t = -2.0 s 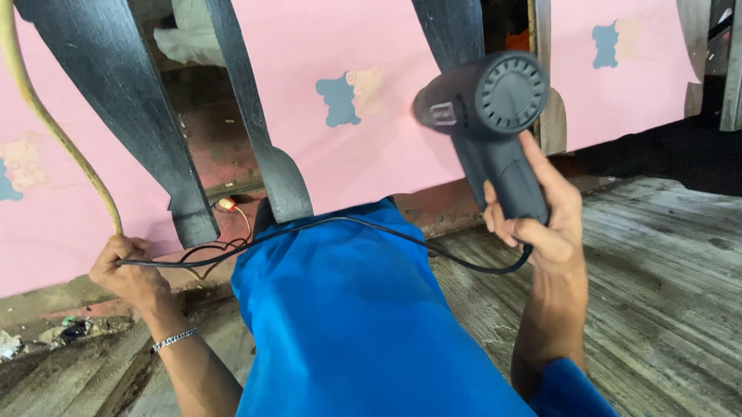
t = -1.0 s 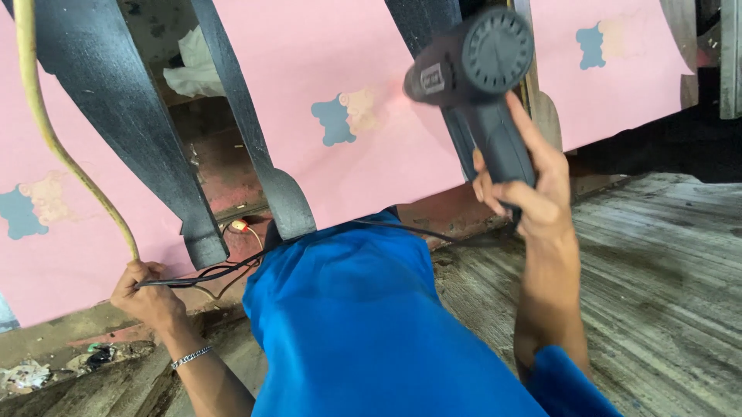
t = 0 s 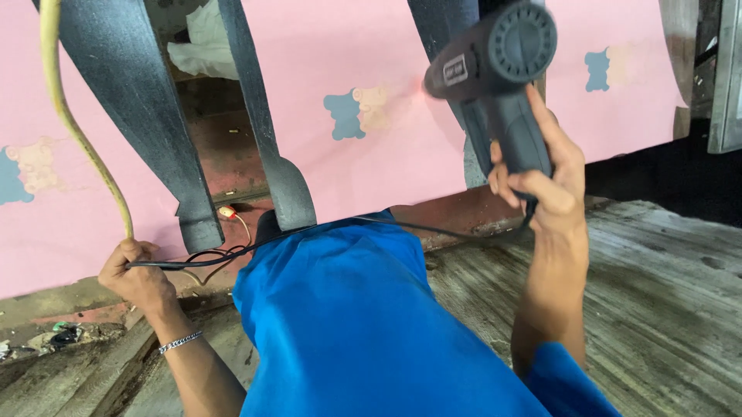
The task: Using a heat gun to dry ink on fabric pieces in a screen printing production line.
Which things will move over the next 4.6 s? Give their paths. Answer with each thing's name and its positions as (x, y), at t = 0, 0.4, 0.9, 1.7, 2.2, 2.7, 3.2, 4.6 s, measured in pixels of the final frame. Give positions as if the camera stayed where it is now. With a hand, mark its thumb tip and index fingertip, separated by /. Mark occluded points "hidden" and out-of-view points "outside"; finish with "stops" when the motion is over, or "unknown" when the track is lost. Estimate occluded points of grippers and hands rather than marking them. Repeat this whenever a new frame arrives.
dark gray heat gun: (499, 79) (476, 59) (458, 94) outside outside outside outside outside
yellow power cable: (72, 127) (73, 141) (77, 157) outside outside outside outside outside
left hand: (122, 235)/(154, 244) (141, 251)/(141, 266) (136, 253)/(142, 265) outside outside outside outside outside
right hand: (511, 182)/(526, 84) (482, 171)/(504, 71) (506, 200)/(499, 89) (17, 273)/outside outside outside outside outside

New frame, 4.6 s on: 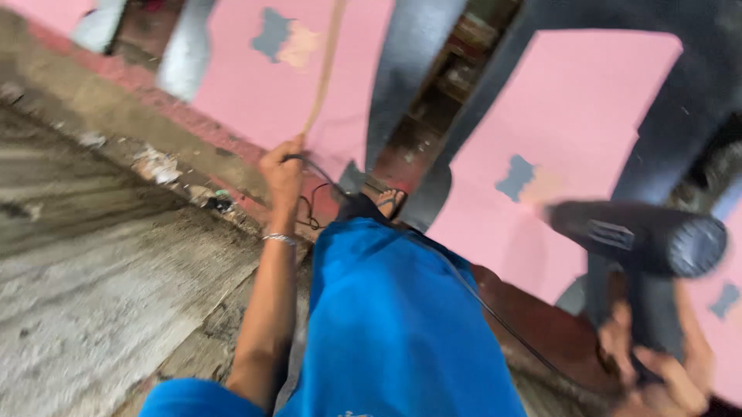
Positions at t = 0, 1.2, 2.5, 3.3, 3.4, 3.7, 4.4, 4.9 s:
dark gray heat gun: (645, 253) (686, 231) (684, 260) (631, 263) (628, 266) (641, 268) outside outside
yellow power cable: (327, 64) (301, 68) (301, 85) (297, 93) (284, 94) (212, 45) outside outside
left hand: (301, 140)/(304, 164) (289, 135)/(308, 147) (293, 131)/(309, 149) (290, 128)/(305, 151) (276, 129)/(293, 150) (193, 145)/(212, 168) outside outside
right hand: (639, 354)/(666, 273) (634, 313)/(703, 253) (650, 344)/(712, 285) (605, 354)/(656, 284) (616, 358)/(665, 288) (627, 366)/(673, 294) (257, 89)/outside (205, 69)/outside

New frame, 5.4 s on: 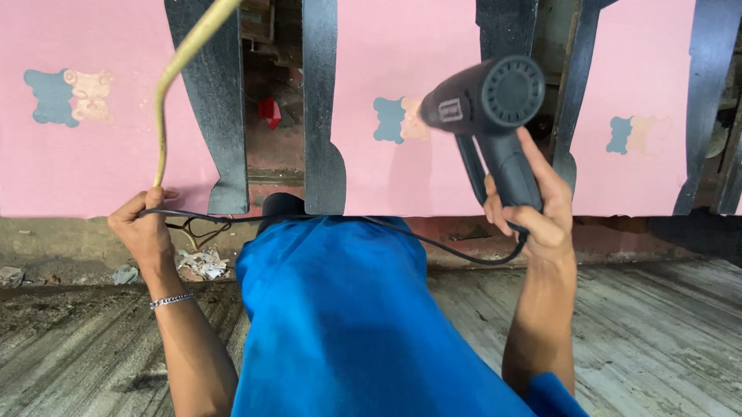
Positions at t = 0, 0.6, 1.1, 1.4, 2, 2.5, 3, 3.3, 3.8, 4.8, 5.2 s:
dark gray heat gun: (492, 118) (503, 115) (499, 120) (477, 146) (480, 160) (523, 158) (545, 172) (550, 146) (552, 155) (491, 107) (171, 124)
yellow power cable: (162, 87) (161, 84) (157, 82) (160, 84) (153, 79) (146, 78) (143, 69) (135, 150) (133, 142) (178, 97) outside
left hand: (159, 186)/(169, 189) (159, 186)/(167, 189) (159, 185)/(169, 188) (160, 184)/(171, 189) (159, 184)/(169, 186) (158, 182)/(168, 186) (157, 189)/(166, 190) (147, 191)/(160, 187) (148, 189)/(155, 193) (122, 211)/(127, 204) outside
right hand: (500, 211)/(519, 124) (504, 208)/(529, 122) (502, 217)/(525, 133) (493, 236)/(513, 154) (500, 248)/(518, 167) (515, 249)/(545, 171) (532, 258)/(567, 183) (524, 236)/(571, 164) (542, 240)/(579, 162) (517, 200)/(526, 112) (240, 219)/(218, 118)

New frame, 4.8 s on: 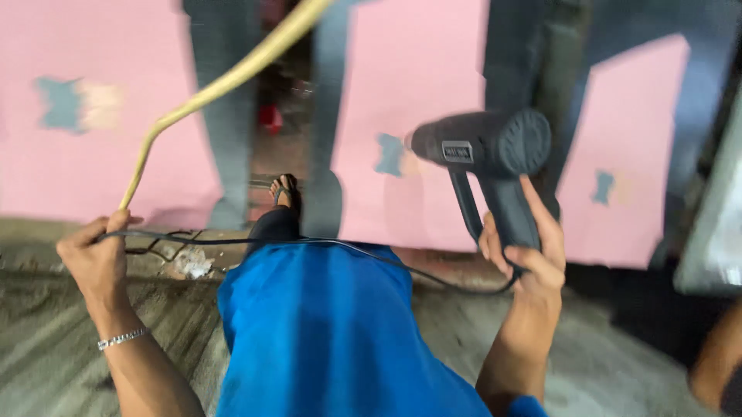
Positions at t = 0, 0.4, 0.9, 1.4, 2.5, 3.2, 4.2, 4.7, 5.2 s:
dark gray heat gun: (492, 162) (191, 152) outside outside outside outside outside outside outside
yellow power cable: (191, 107) outside outside outside outside outside outside hidden hidden
left hand: (123, 214)/(129, 207) outside outside outside outside outside outside unknown
right hand: (508, 252)/(524, 170) (247, 249)/(237, 153) outside outside outside outside outside outside outside

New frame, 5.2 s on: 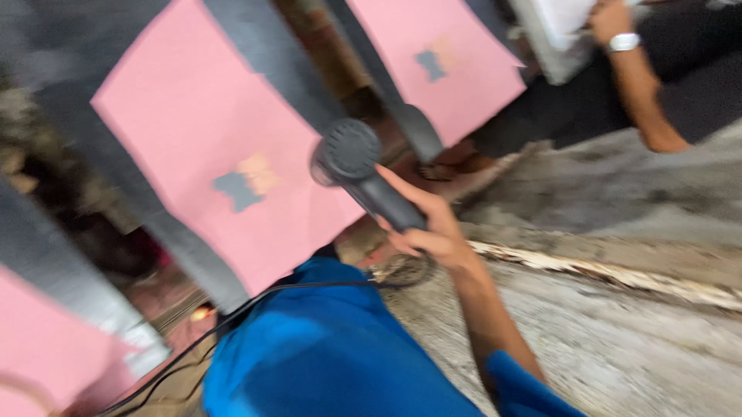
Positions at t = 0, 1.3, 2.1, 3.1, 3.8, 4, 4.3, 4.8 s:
dark gray heat gun: (357, 168) (289, 117) (276, 132) outside outside outside outside outside
yellow power cable: hidden (3, 255) outside outside outside outside outside outside
right hand: (393, 239)/(379, 165) (341, 192)/(318, 116) (361, 167)/(354, 142) outside outside outside outside outside

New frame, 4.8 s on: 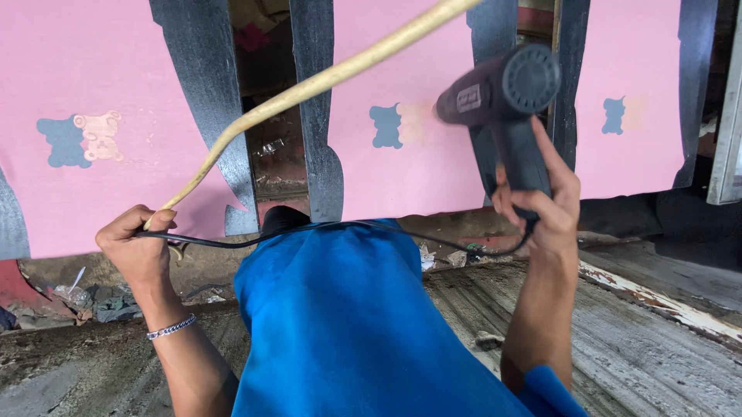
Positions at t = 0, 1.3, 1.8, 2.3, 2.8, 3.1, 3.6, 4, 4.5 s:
dark gray heat gun: (506, 110) (470, 159) (501, 168) (509, 166) (534, 136) (525, 144) (537, 121) (504, 106) (444, 108)
yellow power cable: (292, 97) (266, 98) (259, 99) (235, 97) (228, 99) (244, 100) (277, 106) (323, 112) (406, 167)
left hand: (174, 205)/(172, 220) (180, 199)/(178, 213) (181, 197)/(180, 212) (178, 197)/(180, 212) (177, 199)/(180, 211) (180, 201)/(182, 212) (183, 205)/(182, 217) (190, 216)/(191, 228) (208, 259)/(196, 272)
right hand: (511, 194)/(529, 116) (493, 242)/(505, 166) (507, 248)/(528, 172) (514, 250)/(536, 177) (524, 221)/(556, 152) (528, 225)/(553, 153) (537, 201)/(561, 130) (525, 192)/(538, 113) (482, 197)/(482, 117)

